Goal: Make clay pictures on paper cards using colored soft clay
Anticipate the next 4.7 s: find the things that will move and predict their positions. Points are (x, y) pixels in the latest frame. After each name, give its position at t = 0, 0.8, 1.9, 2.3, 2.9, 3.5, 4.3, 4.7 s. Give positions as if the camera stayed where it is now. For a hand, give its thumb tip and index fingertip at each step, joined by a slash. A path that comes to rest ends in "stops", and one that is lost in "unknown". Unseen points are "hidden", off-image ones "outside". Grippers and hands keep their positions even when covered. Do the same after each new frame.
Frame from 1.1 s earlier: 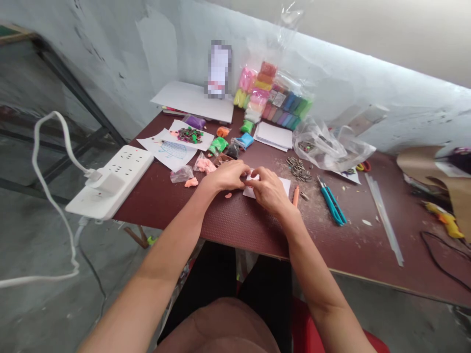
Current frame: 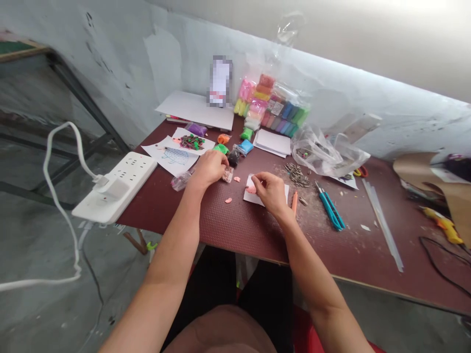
black clay in plastic wrapper: (233, 158) (239, 150) (242, 167) (242, 170) (236, 162) hidden hidden hidden
small pinch of black clay: hidden hidden hidden hidden (261, 161) (253, 167) (257, 171) (258, 173)
left hand: (223, 164)/(230, 165) (245, 157)/(244, 151) (248, 173)/(246, 168) (249, 176)/(247, 173) (235, 160)/(240, 154) (266, 161)/(252, 171) (264, 159)/(247, 171) (269, 170)/(255, 184)
right hand: (253, 176)/(250, 183) (244, 161)/(243, 157) (250, 170)/(248, 167) (250, 172)/(250, 176) (262, 160)/(262, 165) (251, 168)/(251, 169) (257, 169)/(261, 178) (252, 174)/(259, 176)

